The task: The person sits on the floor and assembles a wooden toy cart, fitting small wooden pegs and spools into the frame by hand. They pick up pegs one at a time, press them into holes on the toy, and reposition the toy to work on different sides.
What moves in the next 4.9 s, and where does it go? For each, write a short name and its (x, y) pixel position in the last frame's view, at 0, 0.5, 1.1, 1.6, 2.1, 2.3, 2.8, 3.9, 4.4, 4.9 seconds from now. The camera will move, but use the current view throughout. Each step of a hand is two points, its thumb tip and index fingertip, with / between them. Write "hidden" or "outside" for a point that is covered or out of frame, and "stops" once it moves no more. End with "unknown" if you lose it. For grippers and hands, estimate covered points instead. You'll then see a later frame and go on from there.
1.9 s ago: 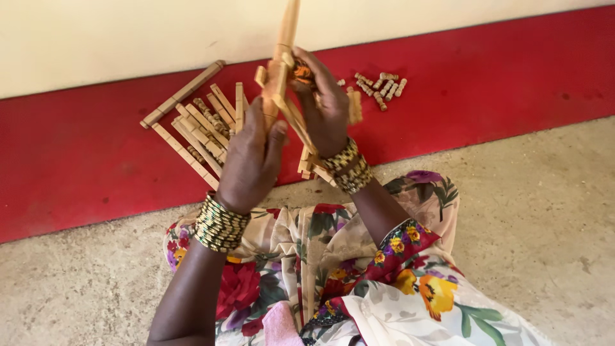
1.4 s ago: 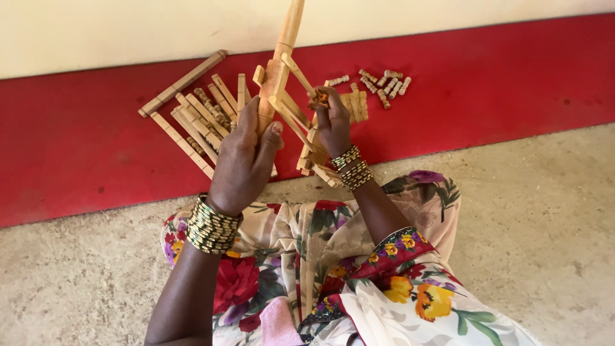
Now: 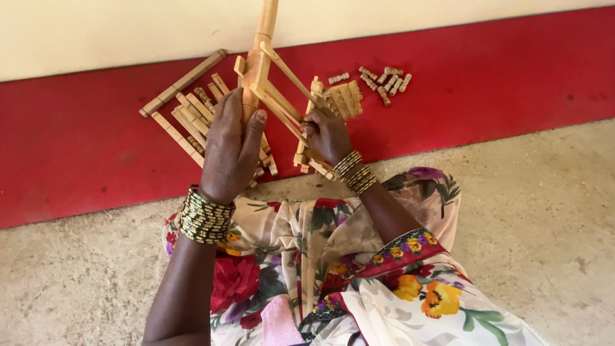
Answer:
small orange patterned rag: (307, 128) (309, 133) (311, 140) (314, 144) (327, 120) (311, 118) (311, 118) hidden (320, 95) (313, 71)
left hand: (258, 112)/(246, 89) (277, 107)/(267, 84) (262, 107)/(254, 88) (255, 110)/(250, 98) (259, 114)/(251, 98) (261, 115)/(254, 96) (275, 111)/(265, 88) (272, 106)/(263, 84) (283, 117)/(271, 91) (281, 117)/(266, 88)
right hand: (306, 119)/(309, 119) (307, 114)/(302, 94) (308, 146)/(306, 131) (310, 138)/(310, 130) (321, 118)/(325, 113) (316, 115)/(316, 108) (314, 123)/(315, 118) (304, 148)/(302, 149) (321, 97)/(321, 85) (309, 81)/(313, 70)

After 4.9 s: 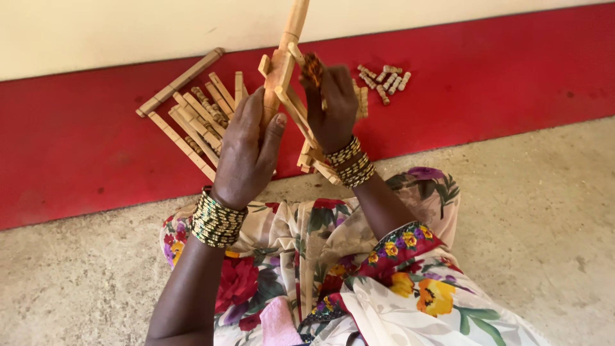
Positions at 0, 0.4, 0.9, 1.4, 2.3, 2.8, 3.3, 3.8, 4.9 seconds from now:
wooden toy cart frame: (299, 106) (294, 101) (298, 108) (302, 107) (301, 98) (312, 99) (319, 92) (321, 107) (319, 103)
small orange patterned rag: (311, 69) (322, 97) (309, 75) (310, 102) (311, 137) (308, 122) (311, 104) (313, 87) (375, 24)
left hand: (279, 116)/(263, 87) (270, 114)/(256, 90) (280, 119)/(268, 91) (282, 123)/(271, 94) (250, 98)/(266, 83) (243, 107)/(291, 83) (250, 115)/(302, 82) (313, 121)/(298, 86) (295, 127)/(287, 96)
right hand: (307, 79)/(311, 68) (319, 101)/(322, 95) (309, 76)/(310, 53) (304, 107)/(305, 104) (317, 130)/(311, 126) (330, 114)/(313, 102) (294, 130)/(285, 118) (307, 66)/(305, 68) (387, 20)/(379, 9)

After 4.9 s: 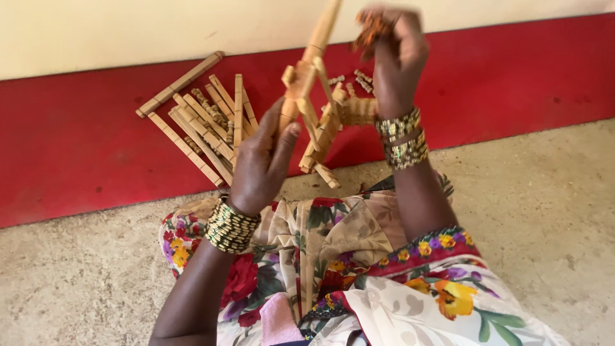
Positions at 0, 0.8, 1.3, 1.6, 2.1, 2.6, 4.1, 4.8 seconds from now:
wooden toy cart frame: (317, 106) (333, 99) (333, 84) (306, 95) (277, 110) (276, 112) (295, 111) (288, 112)
small orange patterned rag: (371, 31) (352, 72) (358, 78) (295, 120) (303, 117) (298, 111) (304, 94) (306, 152)
left hand: (294, 129)/(286, 99) (265, 80)/(253, 59) (310, 58)/(303, 34) (295, 31)/(294, 20) (265, 81)/(232, 26) (259, 95)/(243, 44) (277, 75)/(286, 60) (234, 84)/(252, 69)
right hand: (382, 27)/(375, 16) (347, 75)/(343, 74) (352, 77)/(352, 71) (305, 118)/(309, 107) (304, 119)/(306, 103) (303, 107)/(299, 99) (298, 103)/(305, 92) (311, 151)/(312, 146)

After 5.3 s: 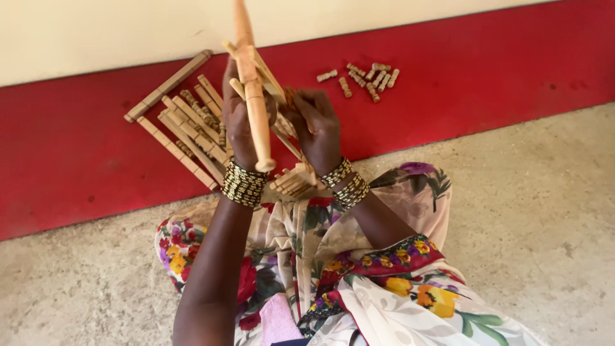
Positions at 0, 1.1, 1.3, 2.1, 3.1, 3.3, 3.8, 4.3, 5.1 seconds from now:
wooden toy cart frame: (274, 111) (301, 143) (303, 136) (286, 129) (254, 118) (256, 101) (271, 106) (263, 107) (235, 118)
small orange patterned rag: (289, 99) (303, 67) (306, 52) (293, 102) (308, 140) (312, 134) (315, 133) (303, 135) (299, 172)
left hand: (241, 93)/(228, 55) (316, 131)/(309, 106) (319, 129)/(310, 101) (286, 110)/(282, 85) (281, 127)/(279, 128) (260, 106)/(264, 103) (269, 107)/(276, 90) (288, 102)/(274, 94) (265, 103)/(228, 90)
right hand: (289, 110)/(291, 94) (335, 65)/(311, 61) (319, 58)/(300, 52) (306, 112)/(301, 97) (313, 142)/(310, 132) (315, 138)/(309, 132) (314, 133)/(315, 125) (306, 139)/(305, 130) (302, 172)/(298, 163)

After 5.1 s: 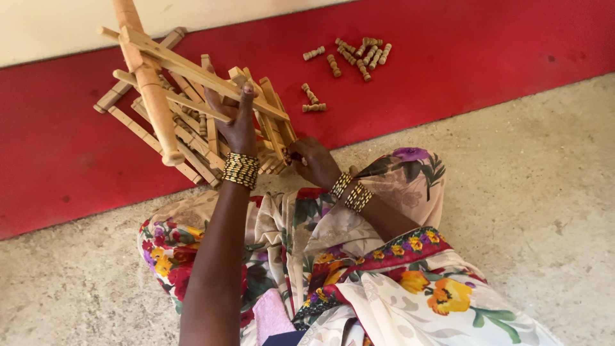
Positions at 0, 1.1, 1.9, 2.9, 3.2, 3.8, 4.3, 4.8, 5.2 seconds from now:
wooden toy cart frame: (219, 101) (219, 107) (219, 109) (224, 99) (219, 101) (221, 92) (213, 95) (220, 93) (230, 93)
small orange patterned rag: (289, 155) (264, 96) (281, 97) (279, 93) (296, 109) (289, 131) (285, 131) (293, 106) (286, 108)
left hand: (250, 83)/(209, 70) (249, 101)/(216, 82) (253, 106)/(222, 85) (257, 94)/(224, 76) (248, 95)/(216, 78) (250, 81)/(216, 65) (243, 83)/(208, 70) (229, 91)/(216, 73) (231, 94)/(215, 79)
right hand: (293, 155)/(288, 146) (271, 107)/(271, 102) (274, 97)/(274, 99) (276, 95)/(272, 95) (298, 114)/(289, 106) (295, 139)/(287, 123) (288, 141)/(281, 126) (288, 107)/(285, 105) (276, 109)/(273, 102)

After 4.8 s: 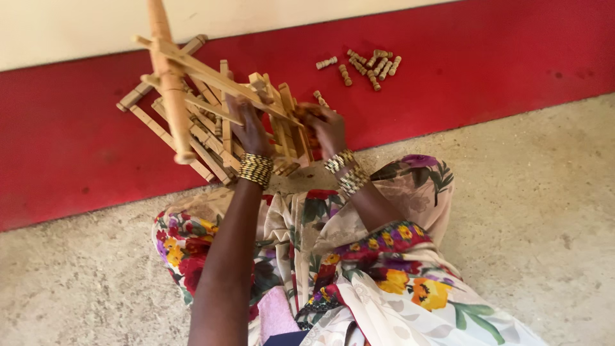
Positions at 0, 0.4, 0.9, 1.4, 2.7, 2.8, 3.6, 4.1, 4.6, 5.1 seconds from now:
wooden toy cart frame: (234, 99) (242, 100) (241, 90) (247, 95) (237, 98) (235, 98) (227, 98) (219, 105) (224, 105) (225, 108)
small orange patterned rag: (303, 114) (296, 116) (256, 58) (312, 123) (300, 133) (299, 138) (309, 134) (308, 145) (303, 113) hidden
left hand: (242, 97)/(231, 80) (244, 100)/(229, 86) (258, 93)/(251, 78) (280, 89)/(247, 75) (273, 90)/(237, 79) (269, 91)/(233, 79) (261, 91)/(228, 77) (253, 95)/(236, 94) (255, 103)/(238, 93) (258, 104)/(237, 96)
right hand: (298, 115)/(295, 112) (286, 116)/(284, 109) (249, 56)/(243, 47) (312, 119)/(301, 113) (296, 136)/(298, 121) (301, 147)/(295, 121) (299, 124)/(297, 118) (302, 131)/(297, 131) (291, 108)/(291, 101) (294, 117)/(297, 119)

